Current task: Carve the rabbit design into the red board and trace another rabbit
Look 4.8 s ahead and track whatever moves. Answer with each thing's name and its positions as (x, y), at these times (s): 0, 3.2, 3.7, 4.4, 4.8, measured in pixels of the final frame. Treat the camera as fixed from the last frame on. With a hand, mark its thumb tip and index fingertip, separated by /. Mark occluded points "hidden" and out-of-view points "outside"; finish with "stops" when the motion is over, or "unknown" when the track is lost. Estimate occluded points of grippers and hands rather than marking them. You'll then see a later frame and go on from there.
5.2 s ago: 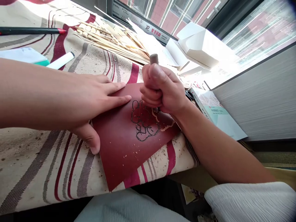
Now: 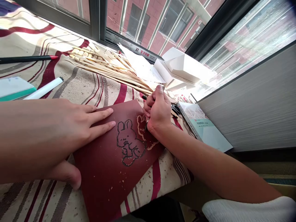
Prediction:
red board with rabbit designs: (115, 154) (119, 154) (129, 150) (131, 152) (130, 153)
brown-handled carving knife: (156, 106) (157, 101) (158, 98) (153, 100) (148, 97)
left hand: (75, 185)/(112, 125) (92, 188)/(112, 126) (109, 183)/(117, 129) (108, 181)/(126, 132) (104, 191)/(127, 130)
right hand: (159, 76)/(156, 99) (158, 82)/(163, 80) (155, 67)/(156, 91) (149, 77)/(150, 90) (151, 64)/(147, 94)

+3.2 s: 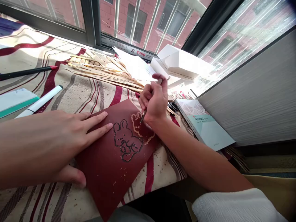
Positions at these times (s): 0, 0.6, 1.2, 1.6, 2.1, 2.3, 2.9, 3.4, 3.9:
red board with rabbit designs: (117, 153) (125, 150) (127, 151) (126, 152) stops
brown-handled carving knife: (151, 101) (150, 99) (147, 100) (140, 98) (142, 100) (149, 101) (166, 92) (147, 99) (148, 100)
left hand: (92, 184)/(110, 128) (105, 179)/(114, 130) (106, 178)/(122, 132) (102, 186)/(123, 131) (111, 182)/(122, 132) (111, 182)/(122, 131) (105, 182)/(121, 132) (104, 183)/(121, 132) (105, 181)/(121, 133)
right hand: (150, 83)/(154, 81) (143, 70)/(148, 92) (142, 79)/(143, 91) (138, 68)/(140, 95) (139, 68)/(140, 93) (146, 77)/(146, 90) (180, 54)/(163, 91) (149, 63)/(146, 95) (151, 66)/(148, 96)

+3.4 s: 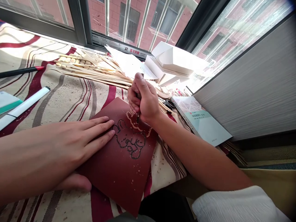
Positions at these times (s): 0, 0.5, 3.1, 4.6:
brown-handled carving knife: (140, 96) (141, 97) (151, 118) (147, 98)
left hand: (98, 189)/(116, 133) (98, 187)/(116, 134) (95, 179)/(111, 134) (94, 187)/(117, 134)
right hand: (138, 57)/(139, 93) (141, 59)/(141, 94) (128, 105)/(146, 118) (145, 72)/(146, 91)

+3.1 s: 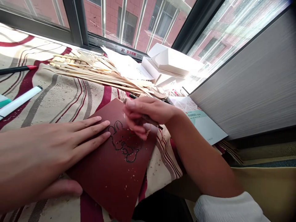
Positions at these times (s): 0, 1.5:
brown-handled carving knife: (145, 117) (142, 97)
left hand: (88, 182)/(106, 135) (86, 190)/(112, 134)
right hand: (120, 103)/(141, 117) (141, 72)/(141, 91)

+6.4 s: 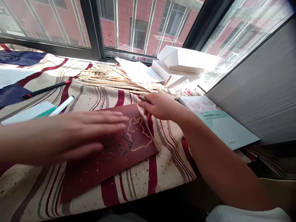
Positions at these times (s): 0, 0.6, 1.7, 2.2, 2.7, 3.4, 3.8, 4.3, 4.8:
red board with rabbit designs: (109, 153) (111, 148) (113, 120) (112, 122) (108, 124) stops
brown-handled carving knife: (145, 101) (150, 101) (140, 102) (136, 100) (125, 101) (125, 101) (127, 100) (124, 104) (128, 102)
left hand: (110, 164)/(133, 140) (106, 157)/(127, 127) (97, 141)/(125, 127) (109, 144)/(124, 119) (111, 112)/(112, 107) (119, 112)/(118, 106) (118, 113)/(120, 103) (118, 114)/(119, 106) (117, 113)/(119, 106)
right hand: (138, 104)/(146, 110) (130, 86)/(143, 96) (135, 70)/(136, 99) (120, 75)/(129, 95) (107, 67)/(117, 93) (103, 83)/(109, 89) (124, 59)/(132, 93) (110, 57)/(130, 97) (113, 67)/(136, 96)

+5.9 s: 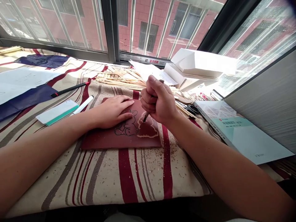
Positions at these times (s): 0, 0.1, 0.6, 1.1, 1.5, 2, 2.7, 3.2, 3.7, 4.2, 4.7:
red board with rabbit designs: (123, 125) (123, 125) (122, 126) (122, 126) (122, 126) (122, 125) (122, 126) (121, 125) (122, 126) (121, 126) (117, 127)
brown-handled carving knife: (152, 103) (154, 102) (149, 100) (160, 98) (150, 102) (160, 100) (154, 105) (149, 105) (153, 108) (152, 110) (164, 105)
right hand: (150, 63)/(156, 93) (157, 62)/(159, 95) (138, 68)/(152, 93) (153, 54)/(161, 92) (141, 58)/(153, 94) (167, 47)/(164, 90) (152, 62)/(160, 97) (138, 63)/(152, 97) (147, 61)/(157, 101) (144, 65)/(159, 100) (156, 99)/(157, 98)

